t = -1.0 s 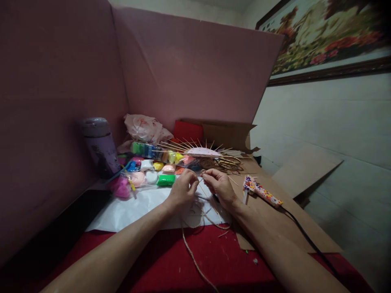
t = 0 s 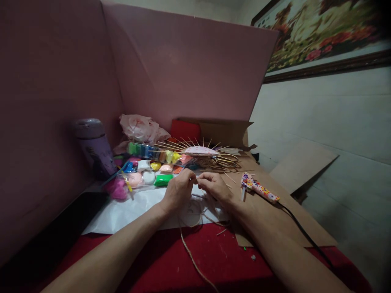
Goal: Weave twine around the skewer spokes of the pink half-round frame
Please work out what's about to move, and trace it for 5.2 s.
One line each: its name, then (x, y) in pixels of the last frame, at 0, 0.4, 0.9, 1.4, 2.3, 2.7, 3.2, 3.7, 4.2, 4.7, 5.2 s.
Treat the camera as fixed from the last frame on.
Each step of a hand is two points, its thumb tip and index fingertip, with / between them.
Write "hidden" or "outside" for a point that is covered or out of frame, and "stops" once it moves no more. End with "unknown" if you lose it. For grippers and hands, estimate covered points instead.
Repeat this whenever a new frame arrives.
left hand: (193, 179)/(195, 183) (192, 180)/(195, 185) (194, 179)/(197, 181) (194, 180)/(196, 183) (194, 179)/(194, 181) (191, 179)/(192, 174) (194, 174)/(192, 175) (196, 179)/(194, 184) (194, 175)/(192, 181) (194, 179)/(193, 182) (193, 182)/(195, 185)

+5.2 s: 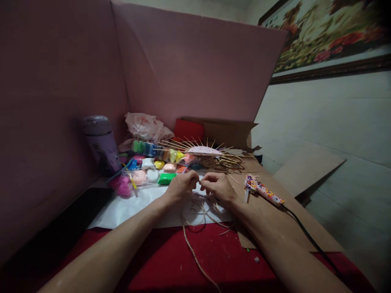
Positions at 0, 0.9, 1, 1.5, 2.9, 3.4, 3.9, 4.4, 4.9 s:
left hand: (196, 181)/(198, 185) (198, 179)/(195, 183) (198, 181)/(195, 185) (197, 181)/(195, 183) (199, 181)/(196, 180) (195, 168)/(197, 173) (197, 173)/(194, 178) (196, 174)/(192, 180) (196, 174)/(191, 178)
right hand: (202, 183)/(201, 187) (198, 182)/(197, 186) (199, 184)/(199, 190) (201, 185)/(200, 189) (203, 176)/(212, 184) (205, 171)/(210, 180) (203, 173)/(202, 178) (203, 176)/(205, 175) (204, 172)/(202, 175)

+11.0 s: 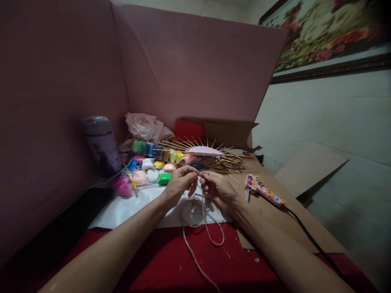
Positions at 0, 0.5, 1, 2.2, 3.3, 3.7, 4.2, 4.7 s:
left hand: (199, 174)/(198, 176) (194, 170)/(199, 173) (194, 172)/(198, 171) (200, 173)/(194, 183) (199, 181)/(199, 184) stops

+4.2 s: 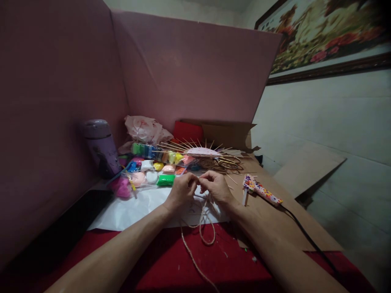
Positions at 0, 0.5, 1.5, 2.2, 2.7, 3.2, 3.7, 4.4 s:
small cutting pliers: hidden hidden hidden hidden (211, 193) (210, 185) (209, 172) (202, 178)
left hand: (196, 182)/(199, 185) (198, 179)/(197, 184) (198, 176)/(195, 180) (194, 182)/(193, 184) (198, 179)/(195, 182) (197, 178)/(194, 180) (194, 177)/(191, 178) (193, 171)/(189, 175)
right hand: (197, 178)/(200, 181) (197, 178)/(199, 180) (197, 177)/(198, 184) (198, 182)/(198, 189) (204, 174)/(203, 181) (213, 187)/(212, 184) (210, 175)/(209, 174) (199, 176)/(200, 181)

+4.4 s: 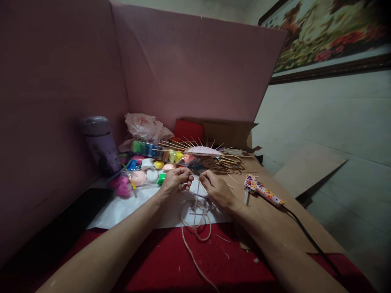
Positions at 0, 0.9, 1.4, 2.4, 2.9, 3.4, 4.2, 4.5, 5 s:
right hand: (201, 175)/(201, 180) (199, 177)/(197, 184) (200, 174)/(199, 183) (198, 177)/(198, 184) (198, 177)/(197, 185) (199, 176)/(199, 186) (206, 184)/(202, 175) (205, 172)/(203, 174) (202, 175)/(200, 185)

